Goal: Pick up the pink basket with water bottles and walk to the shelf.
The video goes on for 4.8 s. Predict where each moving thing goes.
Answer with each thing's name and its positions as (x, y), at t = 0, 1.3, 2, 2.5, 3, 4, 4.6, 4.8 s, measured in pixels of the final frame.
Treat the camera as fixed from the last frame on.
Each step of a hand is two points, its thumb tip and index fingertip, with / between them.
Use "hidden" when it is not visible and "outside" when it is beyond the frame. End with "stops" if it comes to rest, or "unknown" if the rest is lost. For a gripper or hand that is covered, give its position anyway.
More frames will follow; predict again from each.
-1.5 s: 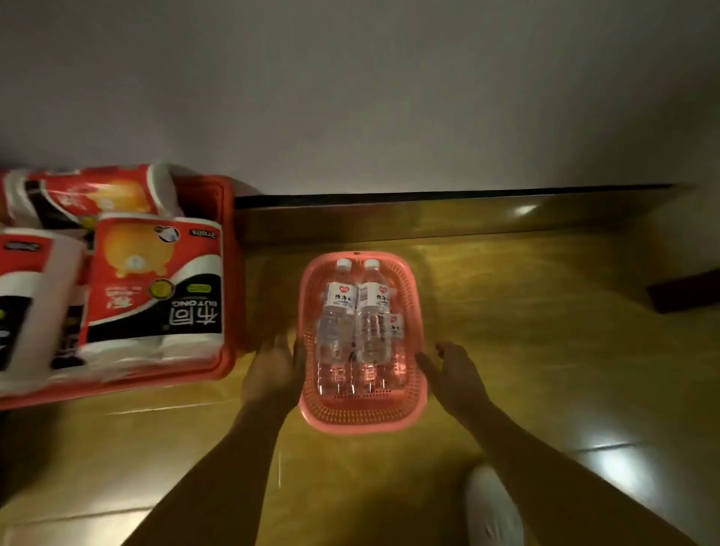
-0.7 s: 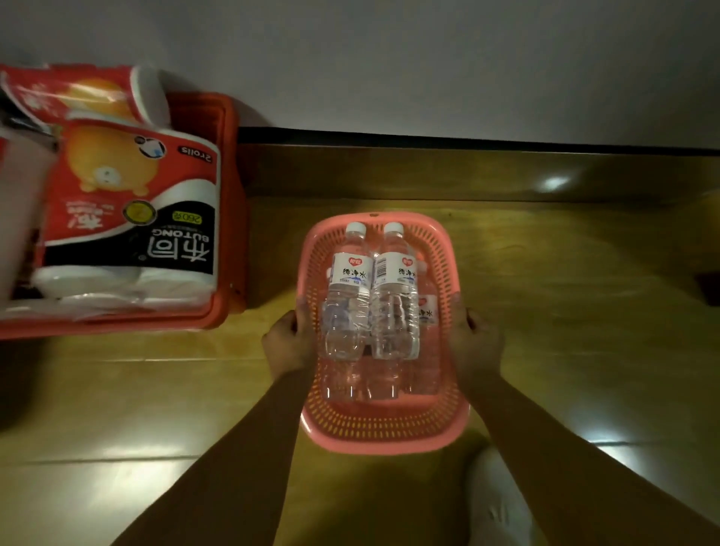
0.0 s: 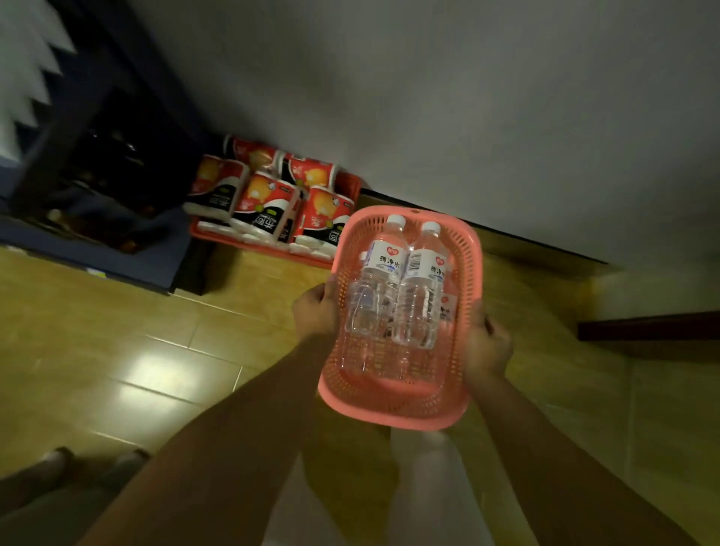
pink plastic basket: (402, 319) (250, 306) (247, 289) (237, 296) (229, 296) (199, 297) (164, 303) (140, 309)
clear water bottle with white cap: (378, 277) (199, 262) (200, 245) (187, 254) (178, 253) (145, 256) (106, 269) (77, 279)
left hand: (330, 273)/(342, 303) (129, 288)/(174, 301) (130, 266)/(178, 285) (116, 276)/(164, 289) (107, 274)/(155, 294) (74, 283)/(125, 296) (35, 301)/(93, 311) (8, 315)/(68, 323)
right hand: (478, 300)/(460, 323) (337, 241)/(329, 271) (334, 224)/(329, 256) (322, 231)/(317, 261) (316, 229)/(312, 260) (281, 224)/(281, 260) (237, 218)/(241, 254) (207, 220)/(212, 254)

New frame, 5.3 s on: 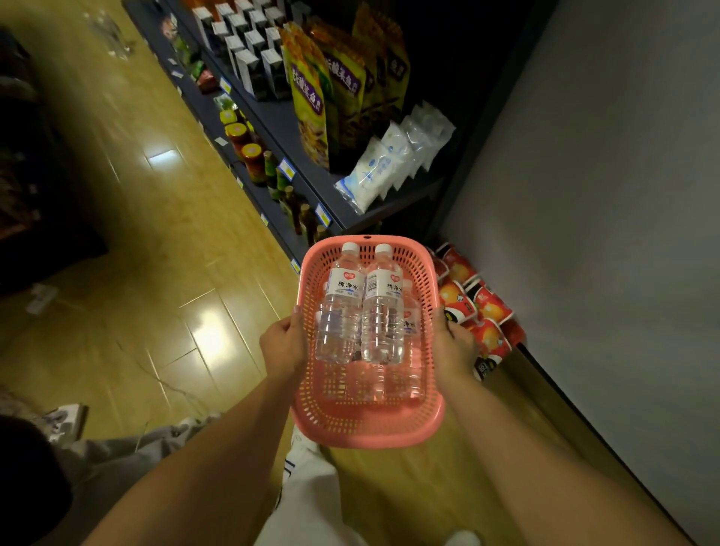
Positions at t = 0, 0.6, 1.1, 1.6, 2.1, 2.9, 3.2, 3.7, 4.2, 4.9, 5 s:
pink plastic basket: (369, 341) (327, 313) (287, 286) (251, 233) (174, 179) (89, 88) (72, 64) (19, 17) outside outside outside
clear water bottle with white cap: (341, 304) (300, 279) (263, 255) (222, 208) (145, 158) (57, 73) (39, 50) outside outside outside outside
left hand: (294, 304)/(313, 324) (256, 281)/(275, 301) (220, 257)/(241, 277) (183, 214)/(205, 233) (106, 165)/(130, 180) (20, 85)/(46, 97) (7, 66)/(31, 77) outside outside outside outside
right hand: (437, 309)/(425, 336) (389, 280)/(379, 305) (351, 255)/(341, 277) (302, 194)/(297, 219) (221, 140)/(220, 166) (126, 51)/(132, 73) (104, 25)/(109, 46) outside/(56, 4) outside outside outside

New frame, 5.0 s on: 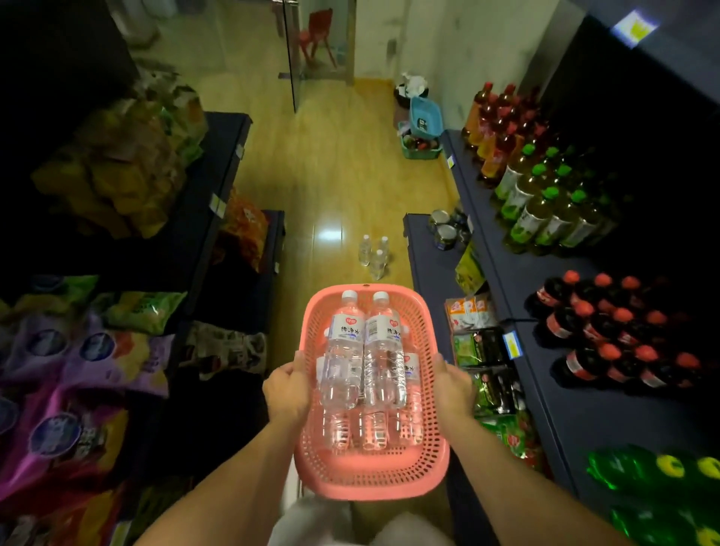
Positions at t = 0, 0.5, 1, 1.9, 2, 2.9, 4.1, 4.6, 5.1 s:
pink plastic basket: (371, 392) (369, 279) (362, 236) (365, 206) (366, 206) (367, 206) (366, 212) (360, 240) (356, 270)
clear water bottle with white cap: (343, 351) (346, 252) (343, 215) (348, 187) (349, 187) (350, 188) (350, 192) (345, 225) (344, 261)
left hand: (297, 350)/(317, 379) (311, 251)/(328, 271) (312, 211)/(324, 227) (320, 182)/(329, 196) (322, 182)/(331, 196) (323, 183)/(331, 198) (324, 185)/(332, 200) (324, 222)/(332, 234) (327, 263)/(332, 270)
right hand: (435, 355)/(423, 379) (418, 252)/(409, 269) (407, 216)/(398, 231) (408, 191)/(399, 203) (409, 191)/(400, 203) (410, 194)/(399, 205) (409, 200)/(399, 211) (394, 231)/(387, 235) (382, 263)/(376, 268)

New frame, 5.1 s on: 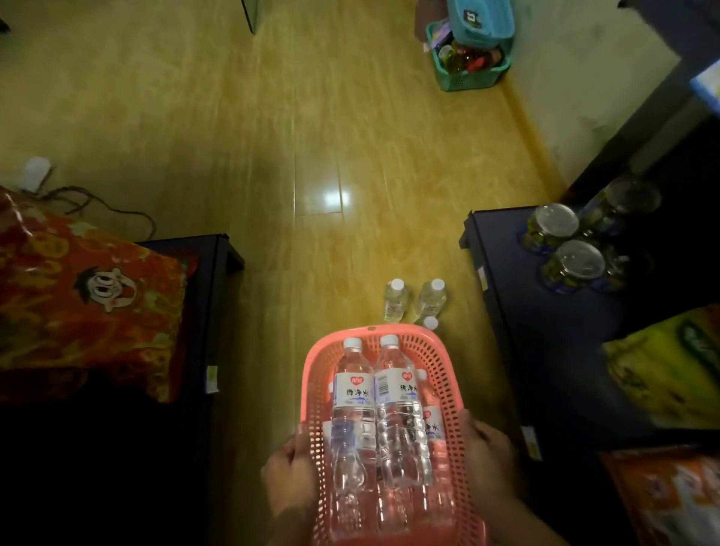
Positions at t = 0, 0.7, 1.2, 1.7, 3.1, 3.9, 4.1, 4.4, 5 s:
pink plastic basket: (388, 445) (375, 433) (375, 427) (376, 430) (373, 435) stops
clear water bottle with white cap: (353, 413) (351, 402) (356, 402) stops
left hand: (307, 425)/(324, 443) (319, 414)/(335, 423) (324, 405)/(337, 425) (322, 407)/(336, 425) (322, 405)/(336, 423) (323, 403)/(337, 422) (324, 404)/(334, 420) (342, 389)/(335, 385) (365, 391)/(343, 382)
right hand: (461, 414)/(446, 431) (427, 401)/(416, 416) stops

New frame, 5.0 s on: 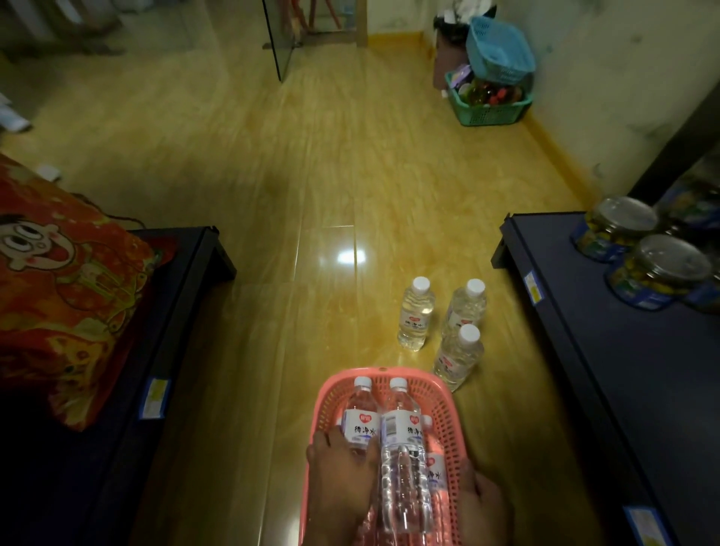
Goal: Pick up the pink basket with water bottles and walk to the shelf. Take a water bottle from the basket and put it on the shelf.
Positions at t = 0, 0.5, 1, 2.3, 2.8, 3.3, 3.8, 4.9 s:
left hand: (372, 431)/(341, 419) (388, 443)/(354, 455) (385, 452)/(361, 440) unknown

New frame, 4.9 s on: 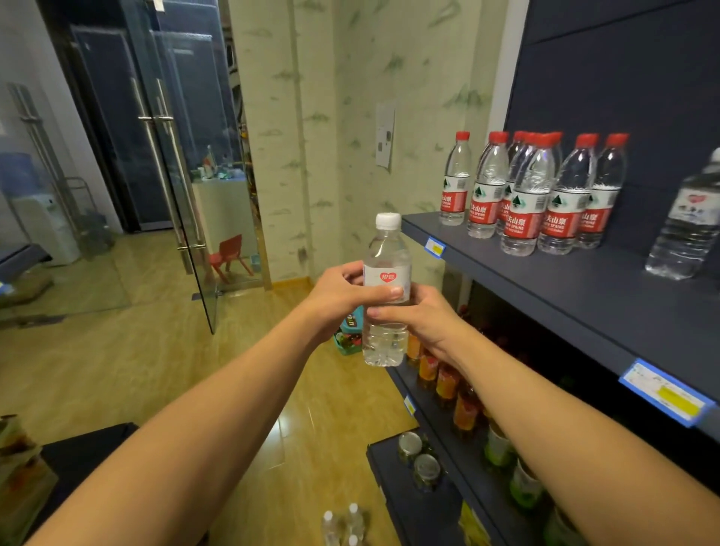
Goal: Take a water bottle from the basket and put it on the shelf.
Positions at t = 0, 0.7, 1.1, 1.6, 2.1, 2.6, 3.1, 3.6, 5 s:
clear water bottle with white cap: (386, 292) (544, 231) (686, 215) (712, 201) (670, 212) (649, 221) (650, 221) (652, 219) hidden
left hand: (395, 298)/(389, 278) (485, 214)/(482, 230) (530, 212)/(518, 225) (520, 224)/(506, 233) (515, 240)/(496, 250) (506, 238)/(488, 250) (486, 244)/(473, 256) (465, 243)/(455, 255) (208, 288)/(218, 295)
right hand: (369, 317)/(371, 290) (512, 254)/(529, 232) (641, 232)/(670, 215) (666, 209)/(697, 205) (635, 208)/(662, 212) (619, 226)/(646, 220) (619, 231)/(647, 222) (630, 231)/(668, 227) (329, 236)/(347, 224)

